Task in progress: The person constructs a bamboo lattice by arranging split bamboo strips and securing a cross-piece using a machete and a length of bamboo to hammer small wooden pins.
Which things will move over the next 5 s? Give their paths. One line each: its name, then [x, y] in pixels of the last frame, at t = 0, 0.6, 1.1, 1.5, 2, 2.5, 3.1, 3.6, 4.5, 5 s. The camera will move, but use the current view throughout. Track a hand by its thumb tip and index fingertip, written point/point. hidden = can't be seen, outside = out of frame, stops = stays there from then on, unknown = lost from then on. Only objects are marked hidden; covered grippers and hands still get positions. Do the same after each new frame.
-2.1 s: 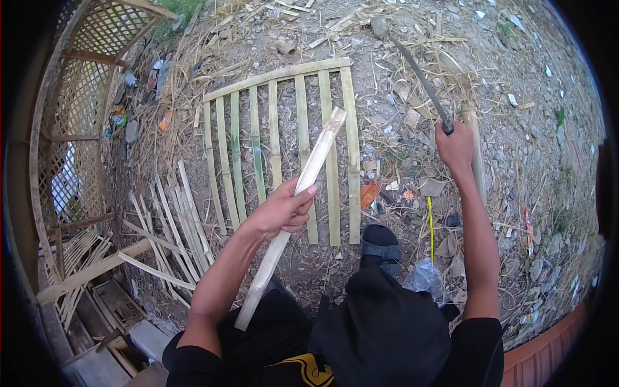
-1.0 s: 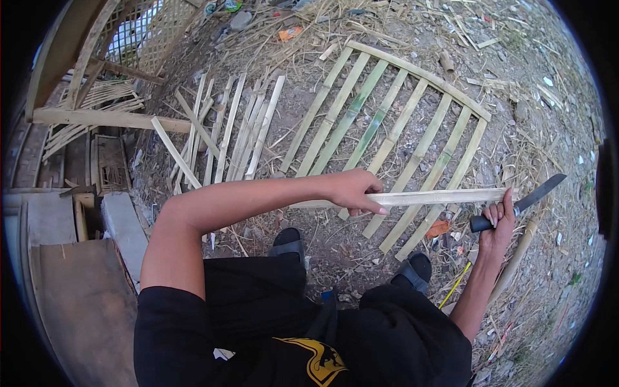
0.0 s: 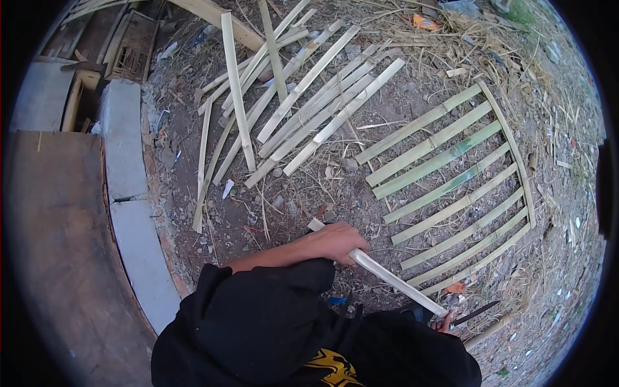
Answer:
machete with black handle: [471, 314] [466, 310] [473, 306] [475, 303] [475, 305] [470, 308] [486, 267] [477, 265] [478, 290] [481, 317]
wide pale bamboo strip: [381, 272] [378, 275] [381, 273] [380, 272] [386, 273] [381, 275] [388, 219] [404, 174] [431, 190] [437, 220]
narrow split bamboo strip: [203, 148] [203, 148] [203, 148] [203, 148] [203, 148] [203, 140] [219, 86] [308, 129] [365, 202] [371, 228]
left hand: [356, 266]/[362, 252] [350, 263]/[357, 254] [352, 263]/[357, 252] [352, 262]/[357, 252] [257, 157]/[257, 156] [202, 180]/[196, 179] [216, 159]/[211, 155] [314, 131]/[316, 130] [373, 217]/[370, 216] [380, 254]/[377, 255]
right hand: [454, 315]/[443, 325] [447, 304]/[438, 315] [451, 296]/[442, 308] [454, 291]/[445, 303] [458, 288]/[449, 301] [455, 300]/[444, 313] [477, 267]/[469, 273] [471, 264]/[461, 269] [477, 288]/[465, 298] [478, 316]/[463, 323]

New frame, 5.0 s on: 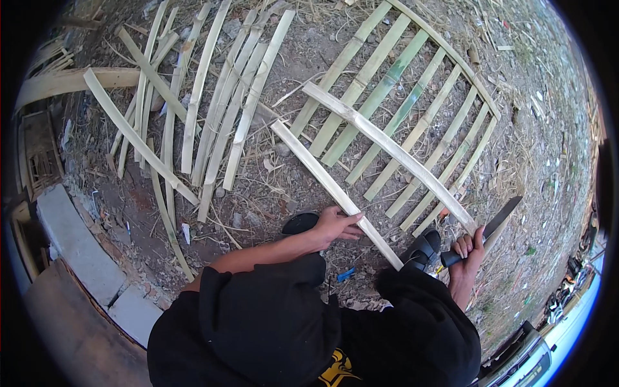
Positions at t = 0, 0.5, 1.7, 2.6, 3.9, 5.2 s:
machete with black handle: [488, 228] [477, 259] [438, 245] [437, 243] [434, 246] [433, 239]
wide pale bamboo strip: [399, 154] [377, 204] [352, 200] [345, 201] stops
narrow split bamboo strip: [338, 193] [323, 207] [290, 197] stops
left hand: [360, 215]/[358, 215] [338, 231]/[340, 226] [276, 197]/[269, 206] [283, 133]/[277, 118] [286, 134]/[277, 128] [404, 222]/[407, 201]
right hand: [486, 227]/[474, 241] [468, 263]/[460, 272] [423, 246]/[418, 252] [421, 242]/[415, 248] [423, 242]/[415, 246] [411, 242]/[406, 245]

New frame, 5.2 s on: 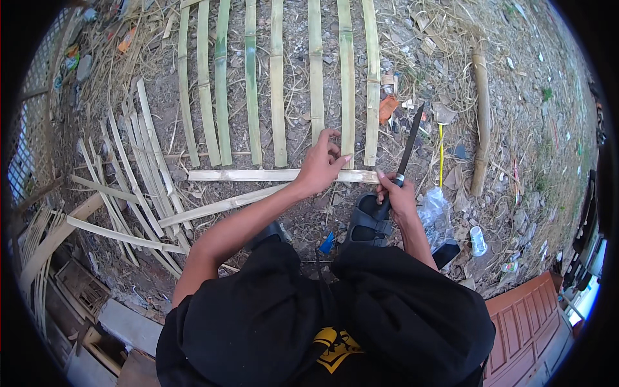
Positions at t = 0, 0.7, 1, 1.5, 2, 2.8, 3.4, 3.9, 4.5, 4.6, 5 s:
machete with black handle: [407, 153] [406, 149] [404, 144] [395, 157] [395, 156] [401, 148] [402, 150] [403, 149] [406, 146] stops
left hand: [350, 159]/[340, 136] [350, 157]/[342, 149] [350, 158]/[342, 148] [349, 156]/[344, 145] [351, 169]/[341, 151] [192, 173]/[188, 171] [200, 166]/[194, 163] [192, 166]/[193, 170] [204, 169]/[194, 162] [208, 169]/[196, 160] [228, 169]/[217, 160]
right hand: [381, 173]/[380, 179] [381, 165]/[378, 168] [381, 162]/[377, 165] [368, 161]/[375, 165] [369, 162]/[376, 165] [375, 159]/[379, 163] [376, 159]/[381, 163] [379, 159]/[383, 163] [381, 159]/[385, 161] [381, 159]/[385, 162] [386, 158]/[386, 164]

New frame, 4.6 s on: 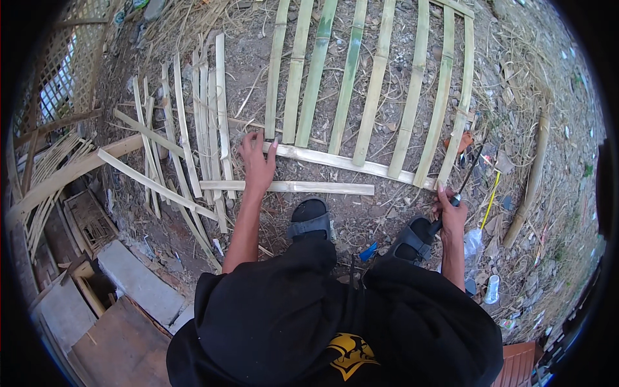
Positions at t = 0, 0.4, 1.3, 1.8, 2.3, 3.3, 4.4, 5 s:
wide pale bamboo strip: [348, 164] [352, 166] [349, 162] [348, 161] [347, 161] [349, 160] [351, 153] [353, 152]
left hand: [272, 144]/[262, 132] [298, 151]/[289, 139] [330, 151]/[329, 150] [326, 153]/[330, 153] [287, 131]/[279, 129] [278, 135]/[276, 135] [268, 129]/[261, 130] [272, 132]/[263, 121]

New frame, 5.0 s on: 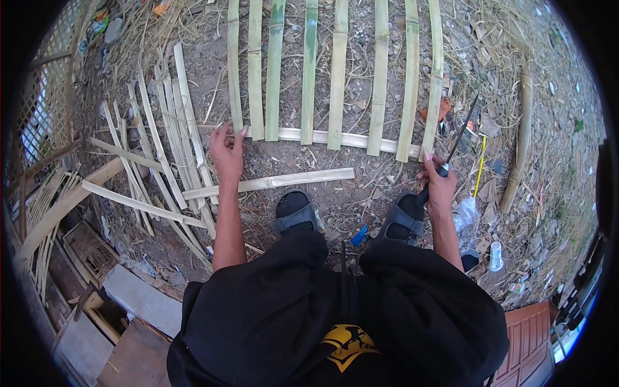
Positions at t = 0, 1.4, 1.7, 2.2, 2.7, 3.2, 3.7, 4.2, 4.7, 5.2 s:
machete with black handle: [454, 148] [472, 143] [472, 141] [473, 141] [475, 142] [470, 140] stops
wide pale bamboo strip: [327, 138] [346, 137] [349, 137] stops
left hand: [243, 131]/[233, 122] [262, 135]/[249, 125] [267, 141]/[253, 134] [261, 142]/[251, 134] [278, 137]/[263, 125] [293, 138]/[276, 127] [287, 138]/[278, 121] [304, 149]/[303, 127] [307, 154]/[304, 129] [310, 155]/[310, 130]
right hand: [427, 156]/[428, 157] [450, 145]/[452, 146] stops

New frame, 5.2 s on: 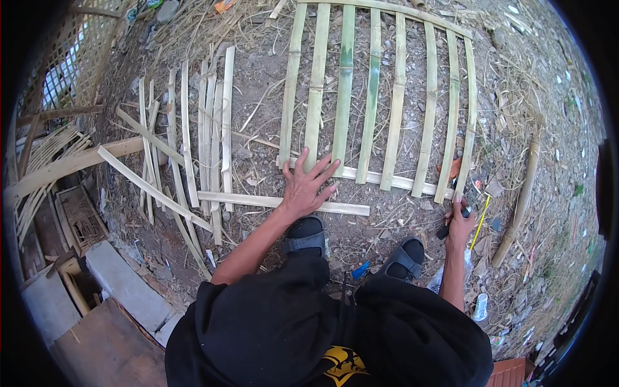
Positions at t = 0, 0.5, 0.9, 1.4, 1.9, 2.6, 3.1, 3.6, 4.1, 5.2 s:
left hand: [333, 186]/[338, 163] [356, 180]/[344, 160] [357, 177]/[357, 151] [362, 181]/[378, 166] [370, 197]/[385, 175] [379, 190]/[382, 173] unknown

